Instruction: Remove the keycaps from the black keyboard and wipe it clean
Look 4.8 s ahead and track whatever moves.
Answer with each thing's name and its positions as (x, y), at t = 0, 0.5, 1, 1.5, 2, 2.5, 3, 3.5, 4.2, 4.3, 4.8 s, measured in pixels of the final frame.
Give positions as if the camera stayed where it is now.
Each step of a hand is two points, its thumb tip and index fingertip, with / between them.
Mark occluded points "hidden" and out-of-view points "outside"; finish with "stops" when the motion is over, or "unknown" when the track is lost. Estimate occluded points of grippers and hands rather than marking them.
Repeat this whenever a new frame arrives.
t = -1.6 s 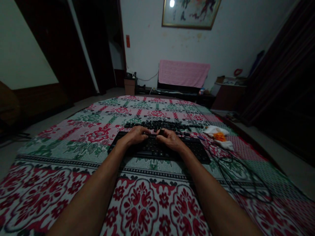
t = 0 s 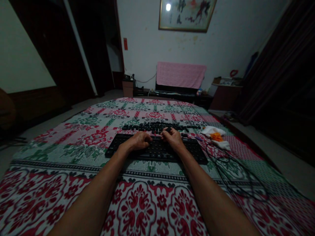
black-handled wire keycap puller: (168, 131) (171, 130) (173, 130) (172, 130) (170, 130) (152, 139) (149, 139) (157, 133) (166, 130) stops
black keycap: (150, 142) (150, 141) (149, 131) (150, 132) hidden hidden hidden hidden hidden hidden hidden
black keycap: hidden hidden hidden hidden hidden hidden hidden (152, 140) (146, 139) (144, 138) (142, 131)
left hand: (146, 145)/(151, 143) (149, 144)/(150, 145) (149, 132)/(150, 131) (149, 133)/(150, 130) (146, 130)/(147, 128) (140, 136)/(142, 134) (140, 137)/(142, 136) (141, 137)/(145, 134) (144, 141)/(148, 140) (141, 140)/(145, 139) (140, 133)/(143, 133)
right hand: (163, 131)/(164, 130) (165, 130)/(166, 130) (167, 130)/(168, 129) (167, 130)/(167, 130) (165, 130)/(165, 130) (149, 144)/(147, 144) (147, 144)/(145, 144) (153, 135)/(153, 135) (161, 131)/(161, 130) (160, 131)/(160, 131) (160, 132)/(159, 132)

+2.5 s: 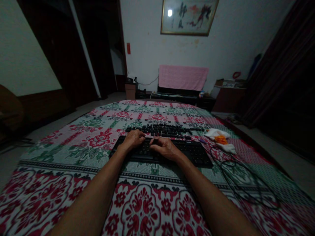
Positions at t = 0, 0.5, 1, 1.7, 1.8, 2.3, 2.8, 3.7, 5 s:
black-handled wire keycap puller: (156, 142) (152, 141) (161, 135) (169, 133) (169, 134) stops
black keycap: hidden hidden (155, 143) (149, 141) (147, 140) (145, 134) (146, 142) (146, 141) (149, 132)
left hand: (143, 138)/(145, 136) (143, 139)/(145, 138) (144, 139)/(148, 136) (148, 144)/(151, 142) (144, 143)/(148, 141) (143, 135)/(146, 135) (143, 145)/(144, 144) (143, 144)/(147, 144) (147, 134)/(147, 134)
right hand: (152, 147)/(150, 146) (150, 146)/(148, 146) (157, 138)/(156, 137) (165, 133)/(164, 132) (164, 134)/(164, 133) (163, 135)/(163, 134) stops

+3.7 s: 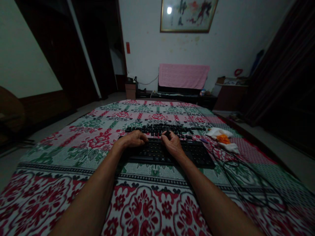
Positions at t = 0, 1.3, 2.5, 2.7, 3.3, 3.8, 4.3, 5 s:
black-handled wire keycap puller: (167, 134) (168, 135) (167, 134) (167, 135) (157, 137) (150, 143) (146, 143) (159, 135)
black keycap: (146, 141) (149, 132) (149, 133) hidden hidden hidden hidden hidden
left hand: (143, 144)/(147, 144) (147, 134)/(147, 134) (148, 135)/(148, 136) (147, 133)/(146, 134) (139, 136)/(137, 141) (139, 136)/(137, 140) (139, 136)/(137, 140) (145, 139)/(149, 136)
right hand: (163, 136)/(162, 135) (163, 135)/(162, 135) (163, 135)/(162, 135) (163, 136)/(162, 135) (153, 142)/(151, 140) (147, 148)/(145, 148) (145, 147)/(143, 147) (155, 137)/(154, 136)

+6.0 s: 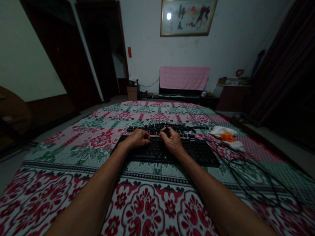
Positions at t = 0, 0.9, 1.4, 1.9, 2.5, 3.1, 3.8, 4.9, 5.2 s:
black-handled wire keycap puller: (167, 132) (165, 133) (165, 133) (164, 133) (164, 133) (164, 133) (149, 140) (153, 134) (158, 132)
black keycap: (150, 140) (147, 134) (145, 133) (145, 133) (148, 133) hidden hidden hidden hidden
left hand: (148, 142)/(149, 141) (146, 134)/(147, 134) (144, 134)/(144, 133) (145, 136)/(146, 135) (146, 134)/(147, 133) (142, 132)/(143, 131) (137, 138)/(140, 137) (137, 138)/(140, 136) (147, 144)/(151, 143)
right hand: (161, 133)/(161, 132) (161, 135)/(159, 134) (160, 135)/(159, 134) (160, 134)/(159, 134) (161, 135)/(159, 134) (161, 135)/(159, 135) (145, 145)/(144, 144) (149, 137)/(149, 137) (154, 134)/(153, 133)

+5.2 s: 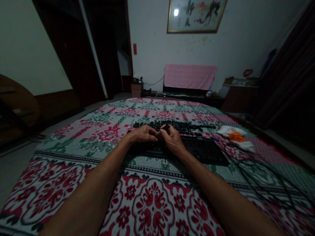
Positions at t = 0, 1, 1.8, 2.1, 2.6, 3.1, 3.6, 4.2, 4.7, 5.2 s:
black keycap: (158, 137) (151, 130) (151, 129) (150, 129) (150, 129) (149, 129) (150, 129) (149, 128) hidden hidden
left hand: (155, 140)/(159, 139) (150, 130)/(151, 128) (149, 129)/(150, 128) (148, 130)/(149, 130) (148, 130)/(149, 129) (148, 130)/(150, 129) (149, 130)/(150, 129) (148, 129)/(149, 127) (138, 127)/(140, 127) (134, 133)/(138, 132)

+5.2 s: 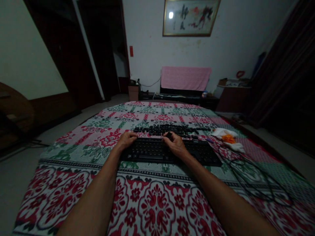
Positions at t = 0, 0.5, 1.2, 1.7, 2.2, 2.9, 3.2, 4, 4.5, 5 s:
black-handled wire keycap puller: (169, 136) (153, 143) (147, 141) (154, 136) (156, 135) (162, 133) (162, 133) (162, 134) (157, 134) (148, 141)
black keycap: hidden hidden hidden (149, 142) (150, 142) (148, 143) (145, 134) (146, 134) hidden hidden
left hand: (135, 138)/(138, 137) (136, 138)/(139, 138) (141, 138)/(140, 141) (142, 141)/(141, 139) (147, 146)/(150, 143) (147, 146)/(149, 143) (144, 136)/(145, 133) (145, 136)/(147, 133) (142, 137)/(144, 136) (140, 140)/(142, 141)
right hand: (164, 138)/(164, 137) (149, 147)/(147, 145) (146, 145)/(144, 145) (150, 138)/(150, 138) (151, 139)/(150, 138) (158, 134)/(157, 134) (158, 134)/(157, 134) (158, 134)/(157, 134) (152, 136)/(151, 135) (144, 145)/(142, 144)

